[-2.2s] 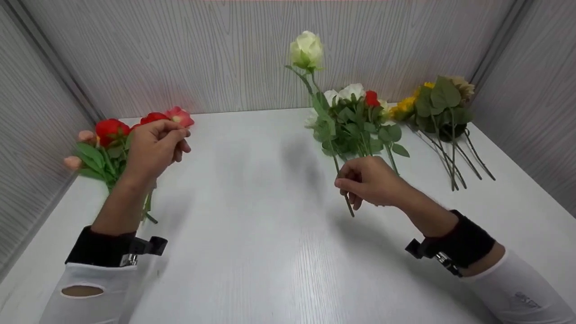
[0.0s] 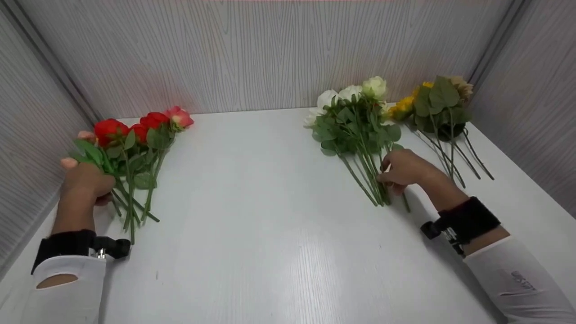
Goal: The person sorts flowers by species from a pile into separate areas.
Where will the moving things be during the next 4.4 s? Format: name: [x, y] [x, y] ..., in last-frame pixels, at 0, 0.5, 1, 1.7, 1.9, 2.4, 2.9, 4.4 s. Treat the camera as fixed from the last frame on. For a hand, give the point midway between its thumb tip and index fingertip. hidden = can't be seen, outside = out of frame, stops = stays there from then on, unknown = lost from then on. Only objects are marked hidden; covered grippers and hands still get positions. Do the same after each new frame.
peach pink tulip: hidden [114, 142] [210, 159] [230, 171] [230, 171] [235, 173] stops
yellow tulip: hidden [112, 158] [112, 158] [112, 158] [112, 158] [112, 158] [112, 158] [90, 163]

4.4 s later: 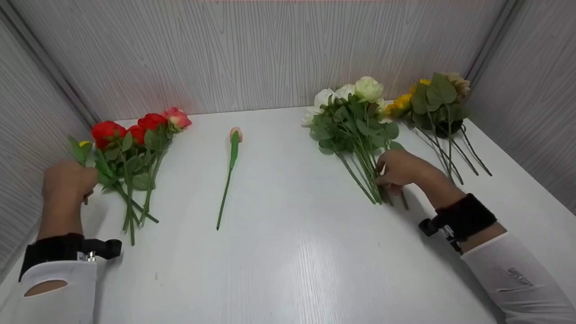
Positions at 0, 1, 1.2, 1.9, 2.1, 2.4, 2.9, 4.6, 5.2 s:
yellow tulip: [85, 167] [148, 121] [176, 133] [209, 163] [214, 168] [220, 173] stops
peach pink tulip: [100, 179] [100, 179] [100, 179] [100, 179] [100, 179] [100, 179] [100, 179] [104, 174] [123, 143]
left hand: [81, 178] [137, 140] [166, 143] [200, 178] [206, 187] [213, 191] [152, 164] [105, 171] [122, 149]

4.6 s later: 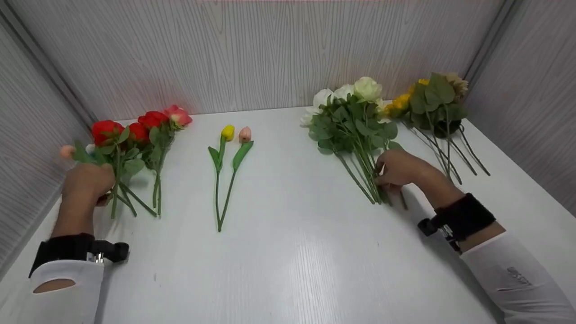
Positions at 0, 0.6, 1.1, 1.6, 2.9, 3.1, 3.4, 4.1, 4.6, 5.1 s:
peach pink tulip: [102, 176] [121, 144] [180, 147] [214, 169] [227, 178] stops
blue and white tulip: [92, 150] [92, 150] [92, 150] [92, 150] [92, 150] [92, 150] [92, 150] [114, 179] hidden hidden
left hand: [103, 172] [120, 150] [176, 155] [210, 173] [126, 181] unknown

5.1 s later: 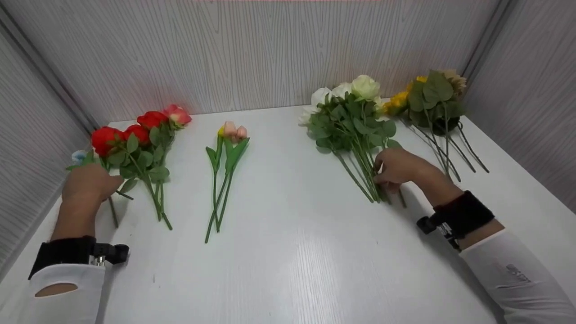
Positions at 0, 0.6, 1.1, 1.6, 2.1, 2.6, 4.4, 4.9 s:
blue and white tulip: hidden [109, 140] [148, 137] [193, 153] [207, 182] stops
cream white tulip: hidden hidden hidden [106, 180] [106, 180] [106, 180] [89, 176] [90, 150]

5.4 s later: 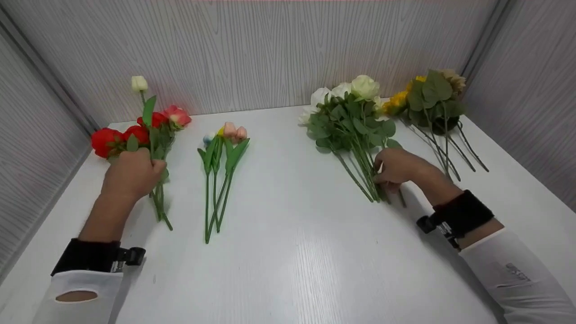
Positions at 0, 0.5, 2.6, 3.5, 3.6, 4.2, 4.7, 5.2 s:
cream white tulip: [149, 131] [198, 153] [214, 173] stops
large red rose: [114, 146] [114, 146] [135, 171] [127, 139] [134, 133] [187, 119] [243, 124] [290, 156]
left hand: [148, 165] [188, 177] [145, 194] [138, 164] [143, 160] [185, 162] [222, 178] [249, 202]
right hand: [370, 172] [371, 172] [371, 169] [372, 160] [373, 156] [365, 143] [343, 160] [315, 181]

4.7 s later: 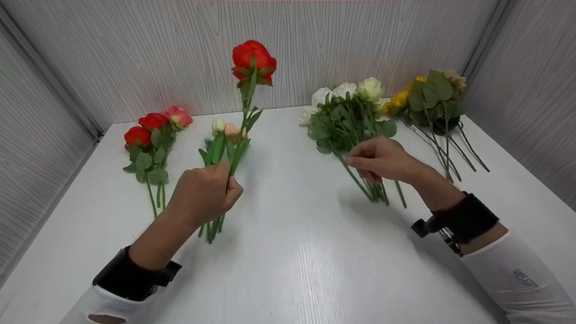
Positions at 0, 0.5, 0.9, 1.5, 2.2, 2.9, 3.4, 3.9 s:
large red rose: [245, 124] [294, 155] [312, 178] [333, 166] [342, 146] [338, 162] [338, 171] [345, 164]
left hand: [223, 178] [251, 202] [262, 216] [268, 213] [267, 209] [269, 214] [269, 213] [277, 221]
right hand: [344, 160] [316, 181] [315, 179] [330, 169] [340, 143] [318, 158] [321, 183] [306, 180]

